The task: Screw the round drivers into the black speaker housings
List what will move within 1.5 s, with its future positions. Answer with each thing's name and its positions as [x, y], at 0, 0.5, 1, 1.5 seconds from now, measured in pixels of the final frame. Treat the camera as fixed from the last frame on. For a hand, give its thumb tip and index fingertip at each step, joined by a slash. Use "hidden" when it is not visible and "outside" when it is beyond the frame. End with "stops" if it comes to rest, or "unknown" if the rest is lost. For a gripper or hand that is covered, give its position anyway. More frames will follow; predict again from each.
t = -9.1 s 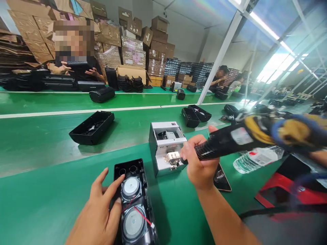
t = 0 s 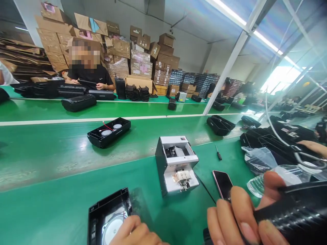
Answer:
black electric screwdriver: [223, 172] [223, 155] [211, 180] [164, 166]
black speaker housing: [110, 221] [110, 221] [126, 235] [124, 236]
round silver speaker driver: [114, 229] [120, 231] [126, 233] [132, 242]

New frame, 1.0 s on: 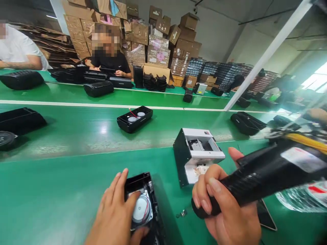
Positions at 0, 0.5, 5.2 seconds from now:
black electric screwdriver: [258, 178] [199, 155] [244, 158]
round silver speaker driver: [141, 208] [145, 217] [139, 205]
left hand: [131, 218]/[138, 196] [132, 221]/[140, 199] [138, 205]/[151, 191]
right hand: [211, 174]/[232, 149] [160, 159]/[179, 138] [216, 161]/[233, 143]

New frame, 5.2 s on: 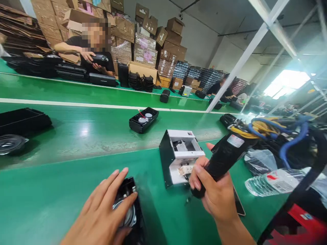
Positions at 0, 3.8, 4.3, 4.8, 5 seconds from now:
black electric screwdriver: [222, 158] [258, 161] [253, 159] [236, 156] [240, 175]
black speaker housing: [130, 214] hidden hidden hidden [140, 223]
round silver speaker driver: [125, 214] hidden hidden hidden [135, 212]
right hand: [198, 163]/[213, 145] [215, 158]/[238, 143] [213, 158]/[234, 141] [203, 163]/[219, 147] [206, 176]/[222, 154]

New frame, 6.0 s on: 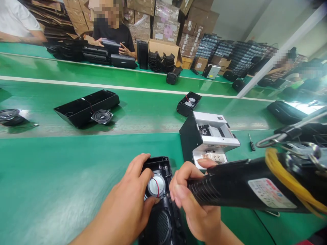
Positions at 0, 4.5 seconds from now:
black electric screwdriver: [240, 185] outside
round silver speaker driver: [156, 185] [168, 187]
right hand: [178, 183]/[197, 164] [281, 195]/outside

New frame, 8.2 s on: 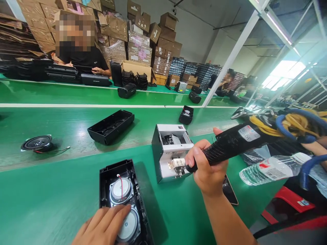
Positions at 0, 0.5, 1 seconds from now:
black electric screwdriver: [230, 144] [234, 149] [209, 155]
right hand: [194, 147]/[215, 128] [198, 149]/[216, 132] [186, 161]/[202, 139]

